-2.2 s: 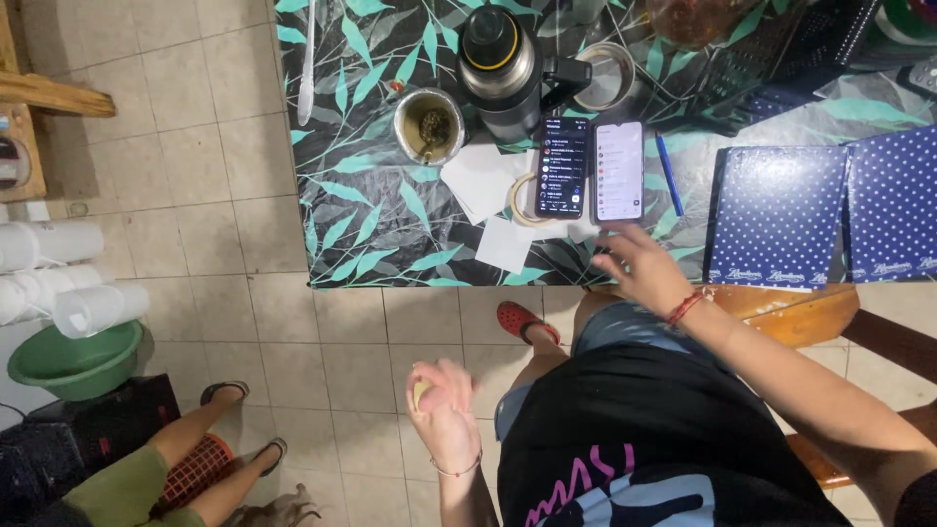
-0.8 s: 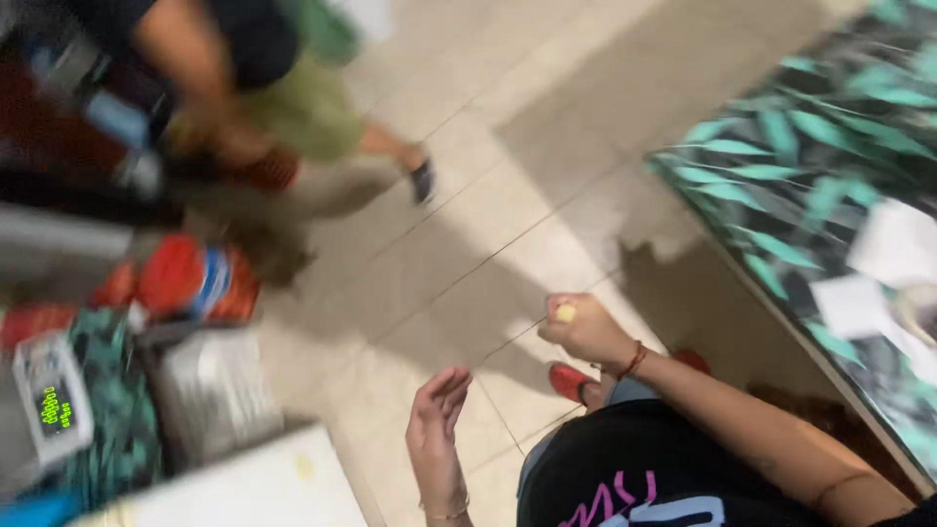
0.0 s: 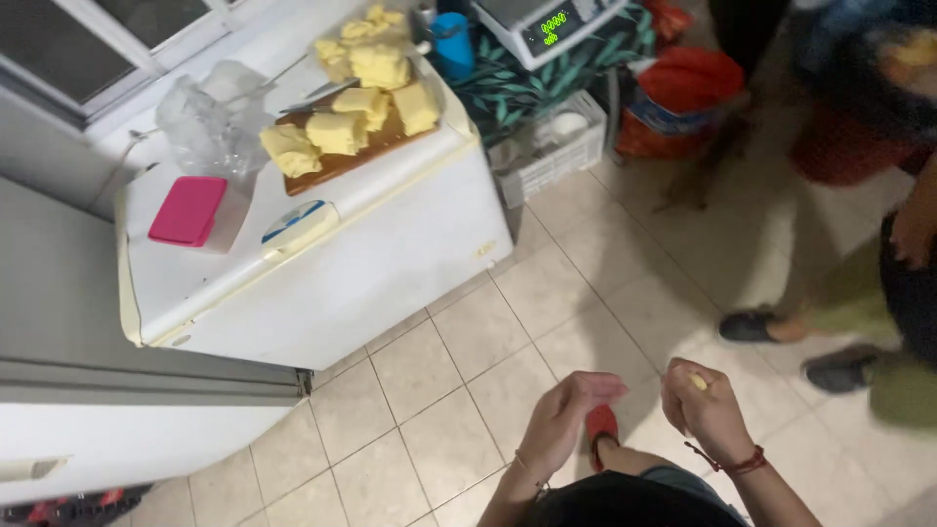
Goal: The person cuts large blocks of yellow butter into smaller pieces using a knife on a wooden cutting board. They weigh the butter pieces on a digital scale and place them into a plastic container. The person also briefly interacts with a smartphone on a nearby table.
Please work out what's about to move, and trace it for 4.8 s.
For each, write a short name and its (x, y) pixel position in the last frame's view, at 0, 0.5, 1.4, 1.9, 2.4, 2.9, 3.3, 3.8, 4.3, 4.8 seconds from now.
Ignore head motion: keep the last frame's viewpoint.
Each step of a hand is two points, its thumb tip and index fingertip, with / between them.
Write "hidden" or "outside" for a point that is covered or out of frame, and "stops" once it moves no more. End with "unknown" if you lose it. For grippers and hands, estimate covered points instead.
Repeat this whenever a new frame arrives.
small yellow butter lump: (700, 382) (567, 219) (422, 61) (369, 3) (375, 7) hidden hidden hidden hidden hidden
flat yellow butter slice: hidden hidden hidden hidden hidden (417, 100) (416, 103) (501, 33) (537, 12) (537, 12)
left hand: (586, 379)/(617, 385) (490, 252)/(519, 254) (377, 78)/(394, 84) (390, 78)/(399, 89) (394, 106)/(386, 109) (418, 112)/(400, 104) (419, 103)/(410, 101) (431, 47)/(422, 46) (444, 37)/(441, 37) (445, 39)/(441, 41)
right hand: (666, 374)/(680, 402) (556, 235)/(565, 246) (438, 28)/(448, 68) (388, 20)/(372, 10) (425, 13)/(418, 13) (421, 82)/(416, 80) (429, 81)/(413, 68) (501, 17)/(513, 15) outside outside

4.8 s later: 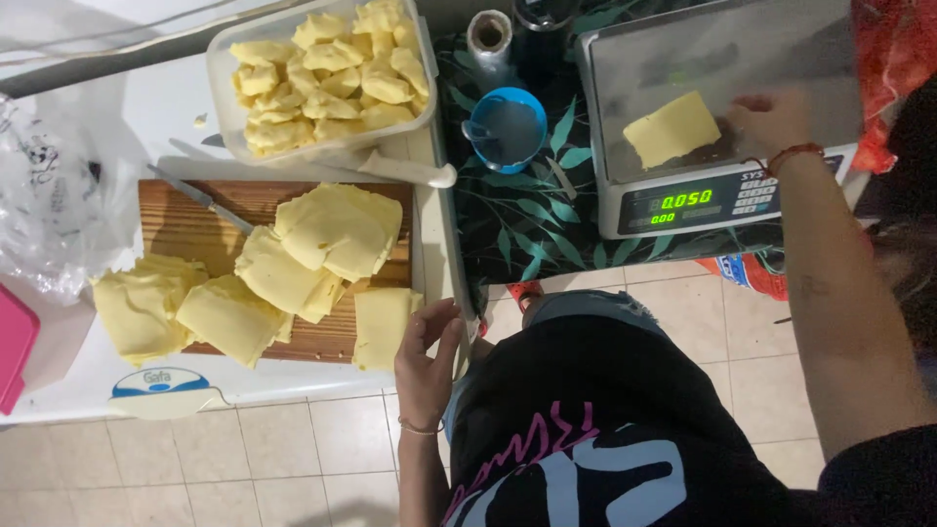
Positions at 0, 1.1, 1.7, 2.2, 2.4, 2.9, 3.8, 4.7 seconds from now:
flat yellow butter slice: (671, 129) (437, 337) outside outside outside outside outside outside
left hand: (455, 324)/(451, 306) (382, 402)/(371, 389) outside outside outside outside outside outside
right hand: (728, 109)/(729, 106) (408, 382)/(377, 358) outside outside outside outside outside outside

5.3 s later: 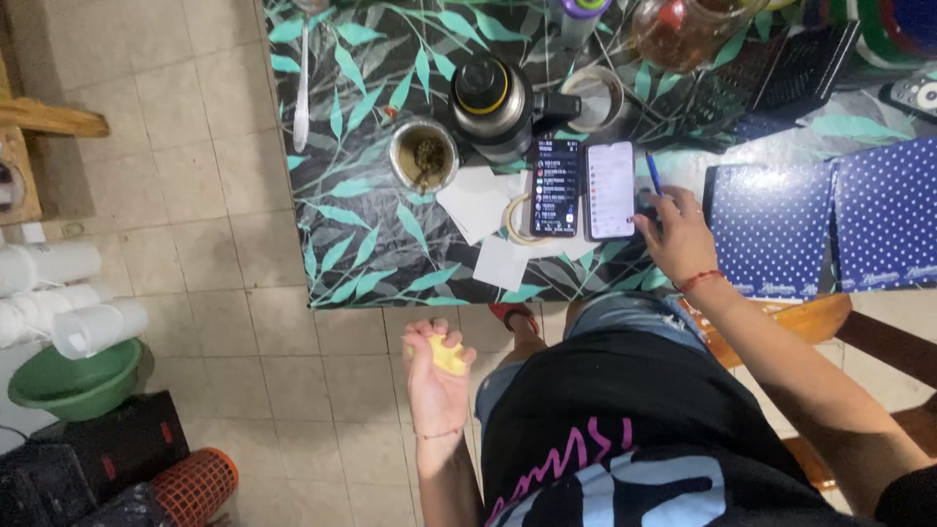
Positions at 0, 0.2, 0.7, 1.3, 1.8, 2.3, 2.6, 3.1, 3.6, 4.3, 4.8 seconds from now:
flat yellow butter slice: (447, 354) (439, 367) (444, 365) (443, 366) (441, 390) (452, 378) (446, 375) (454, 373) (441, 387) (440, 385) (444, 378)
left hand: (412, 332)/(430, 336) (370, 341)/(426, 359) (430, 327)/(432, 306) (421, 324)/(424, 312) (401, 337)/(425, 370) (443, 348)/(415, 298) (436, 339)/(422, 304) (457, 337)/(433, 297) (404, 333)/(432, 354) (417, 337)/(427, 353) (420, 329)/(430, 344)
right hand: (633, 218)/(645, 195) (627, 260)/(628, 246) (606, 266)/(597, 235) (632, 247)/(630, 225) (644, 240)/(641, 225) (611, 240)/(600, 219) (620, 234)/(615, 205) (623, 235)/(615, 209) (643, 219)/(640, 204) (626, 182)/(621, 157) (648, 244)/(647, 228)

